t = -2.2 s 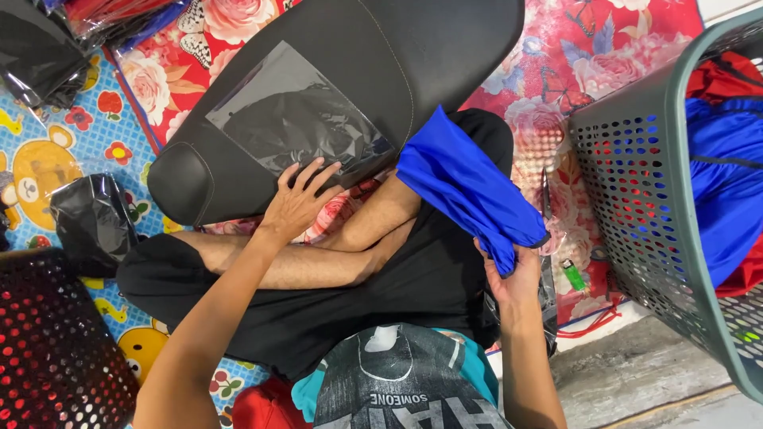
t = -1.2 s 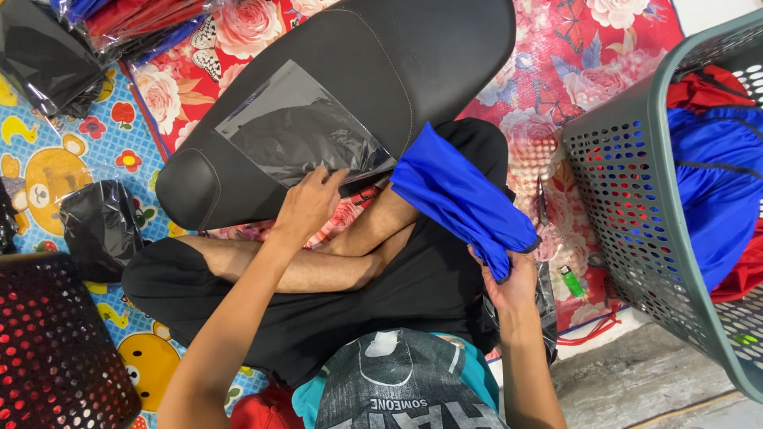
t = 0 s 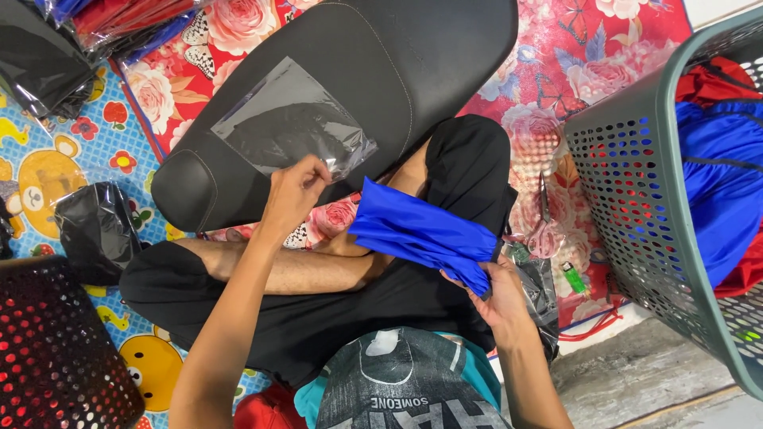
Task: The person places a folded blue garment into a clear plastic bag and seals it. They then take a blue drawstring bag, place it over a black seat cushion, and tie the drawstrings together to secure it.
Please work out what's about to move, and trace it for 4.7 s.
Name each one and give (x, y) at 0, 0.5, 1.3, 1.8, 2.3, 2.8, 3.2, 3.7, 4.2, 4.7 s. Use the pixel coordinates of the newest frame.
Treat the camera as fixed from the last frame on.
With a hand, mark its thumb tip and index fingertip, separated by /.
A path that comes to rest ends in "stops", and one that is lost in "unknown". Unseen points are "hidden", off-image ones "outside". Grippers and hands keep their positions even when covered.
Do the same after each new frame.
folded blue garment: (424, 235) (421, 231) (422, 233) (420, 235) (420, 235) (418, 234) (399, 225) (399, 206) (397, 197) (397, 199)
clear plastic bag: (294, 125) (293, 127) (294, 128) (298, 128) (297, 128) (298, 128) (294, 127) (279, 129) (274, 130) (280, 125)
left hand: (327, 180)/(331, 179) (333, 189)/(341, 188) (342, 186)/(347, 173) (340, 180)/(348, 179) (340, 184)/(342, 178) (337, 184)/(345, 176) (326, 191)/(342, 179) (325, 191)/(329, 178) (322, 194)/(321, 185) (322, 176)/(322, 171)
right hand: (471, 270)/(471, 254) (467, 258)/(467, 236) (467, 257)/(467, 234) (466, 262)/(465, 238) (465, 260)/(463, 236) (463, 258)/(460, 237) (447, 247)/(446, 229) (450, 235)/(452, 220) (443, 229)/(444, 212) (443, 223)/(438, 208)

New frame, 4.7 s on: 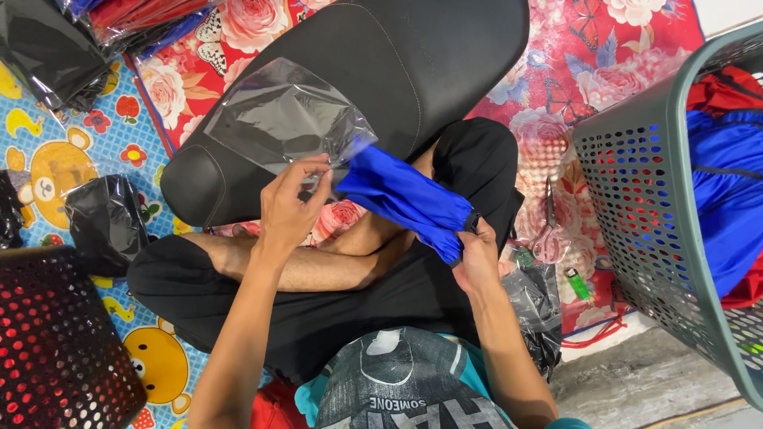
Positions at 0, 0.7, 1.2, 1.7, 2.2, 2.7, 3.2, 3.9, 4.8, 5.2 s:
folded blue garment: (403, 199) (393, 192) (393, 192) (394, 179) (387, 183) (383, 188) (384, 188) (396, 169) (347, 137) (345, 135)
clear plastic bag: (290, 122) (281, 129) (283, 139) (293, 123) (282, 126) (270, 122) (271, 128) (330, 106) (291, 100) (285, 98)
left hand: (329, 173)/(329, 169) (326, 176)/(328, 173) (332, 175)/(337, 176) (335, 174)/(340, 171) (330, 178)/(330, 180) (335, 157)/(330, 148) (343, 142)/(341, 147) (345, 170)/(351, 169) (317, 166)/(323, 162) (313, 172)/(316, 167)
right hand: (448, 224)/(443, 209) (432, 223)/(428, 207) (430, 215)/(425, 199) (430, 214)/(426, 204) (428, 217)/(423, 203) (419, 226)/(418, 209) (418, 223)/(415, 209) (427, 213)/(434, 191) (368, 167)/(378, 160) (369, 169)/(374, 166)

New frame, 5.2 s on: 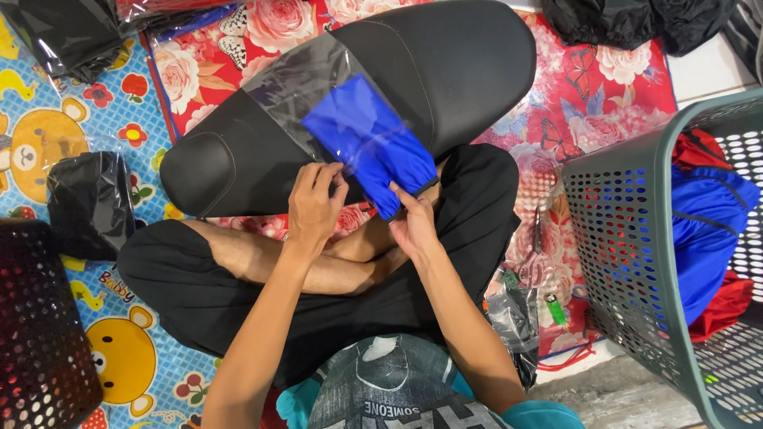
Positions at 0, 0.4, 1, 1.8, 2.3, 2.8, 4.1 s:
folded blue garment: (368, 143) (360, 142) (357, 145) (357, 139) (345, 135) (346, 131) (378, 111)
clear plastic bag: (320, 100) (312, 108) (312, 116) (314, 106) (306, 117) (320, 118) (374, 104)
left hand: (334, 174)/(339, 169) (333, 172)/(337, 171) (371, 175)/(356, 159) (332, 163)/(329, 167) (336, 178)/(337, 183) (341, 198)/(316, 191) (384, 179)/(389, 178)
right hand: (388, 178)/(392, 175) (387, 182)/(387, 180) (384, 187)/(391, 180) (383, 183)/(396, 169) (380, 181)/(390, 170) (377, 169)/(386, 160) (392, 151)/(400, 154)

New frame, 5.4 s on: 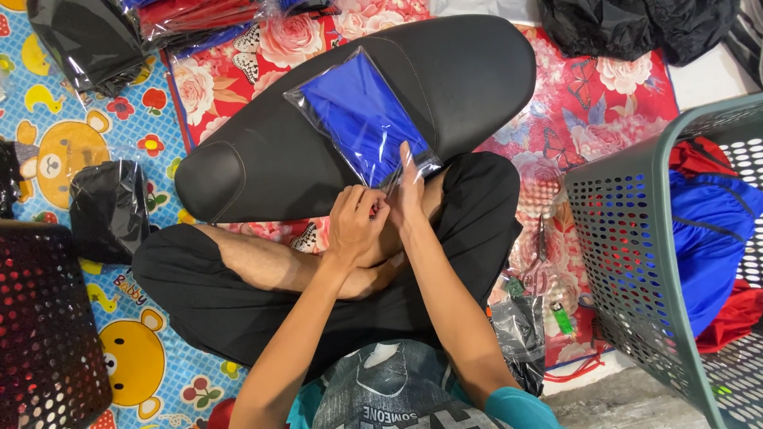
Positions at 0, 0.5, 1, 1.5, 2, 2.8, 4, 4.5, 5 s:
folded blue garment: (364, 119) (357, 116) (356, 120) (354, 119) (349, 125) (345, 126) stops
clear plastic bag: (361, 119) (356, 117) (354, 122) (352, 122) (347, 128) (345, 128) (347, 133) (342, 129) (342, 127)
left hand: (375, 196)/(380, 200) (387, 183)/(370, 181) (358, 178)/(360, 179) (354, 185)/(352, 176) (371, 194)/(368, 187) (366, 197)/(368, 194) (365, 200)/(361, 191) (361, 200)/(360, 194) (370, 174)/(351, 178)
right hand: (393, 126)/(390, 144) (388, 134)/(384, 148) (402, 137)/(393, 142) (373, 151)/(384, 152) (372, 149)/(381, 145) (381, 135)/(382, 145) (401, 155)/(394, 161) (403, 165)/(442, 140) (411, 166)/(412, 164)

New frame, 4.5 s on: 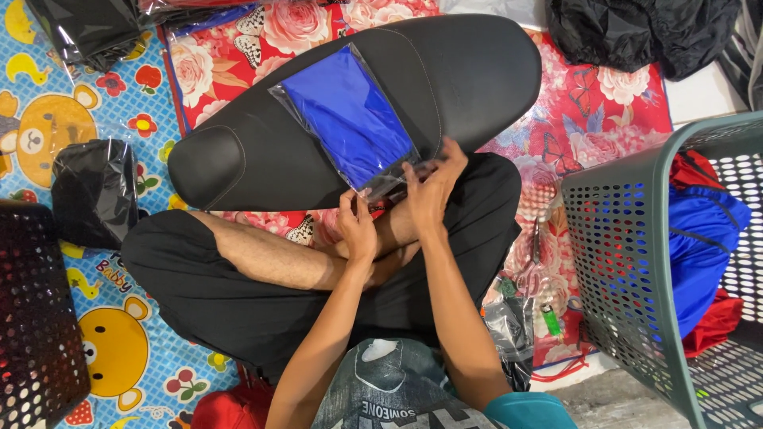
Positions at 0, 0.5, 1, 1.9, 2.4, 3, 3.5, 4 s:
folded blue garment: (347, 117) (349, 116) (349, 106) (352, 98) (354, 97) (354, 92) (350, 87) (349, 86)
clear plastic bag: (347, 122) (348, 120) (347, 110) (352, 104) (354, 101) (353, 97) (350, 92) (349, 91)
left hand: (362, 196)/(361, 189) (373, 169)/(352, 172) (362, 160)/(351, 153) (335, 169)/(335, 173) (369, 153)/(361, 141) (397, 149)/(403, 117) (389, 156)/(389, 118) (390, 152)/(397, 117)
right hand: (407, 162)/(448, 139) (414, 164)/(415, 161) (405, 130)/(413, 136) (396, 143)/(403, 151) (396, 144)/(409, 146) (409, 135)/(430, 134) (322, 104)/(320, 64) (318, 103)/(316, 71)

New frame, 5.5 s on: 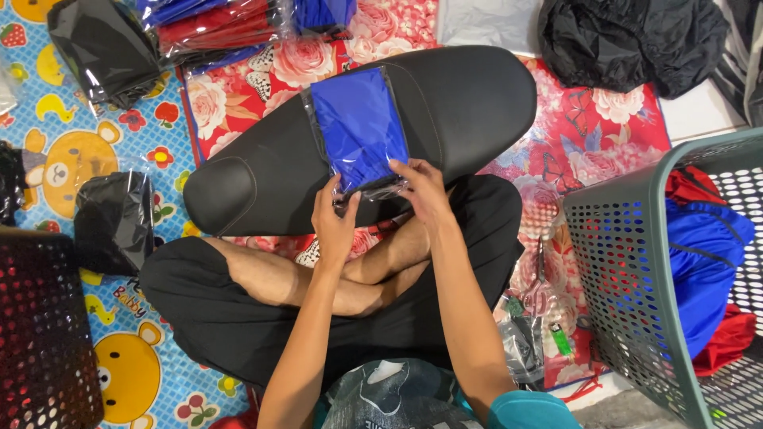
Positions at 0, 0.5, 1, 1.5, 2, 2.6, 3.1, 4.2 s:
folded blue garment: (359, 126) (377, 99) outside outside outside stops
clear plastic bag: (359, 131) (377, 102) outside (329, 2) outside stops
blue fabric cover with black trim: (703, 265) (703, 265) (703, 265) (703, 265) (703, 265) (703, 265) (677, 266) outside
left hand: (358, 194)/(339, 175) (307, 144)/(307, 144) (311, 141)/(313, 144) (311, 145)/(312, 142) (311, 150)/(311, 155) (331, 161)/(327, 154) (317, 215)/(318, 214) (388, 228)/(389, 228)
right hand: (391, 161)/(400, 165) (407, 117)/(425, 114) outside (342, 16)/(351, 12) (391, 16)/(412, 18) (726, 264)/outside (698, 271)/(719, 272) outside

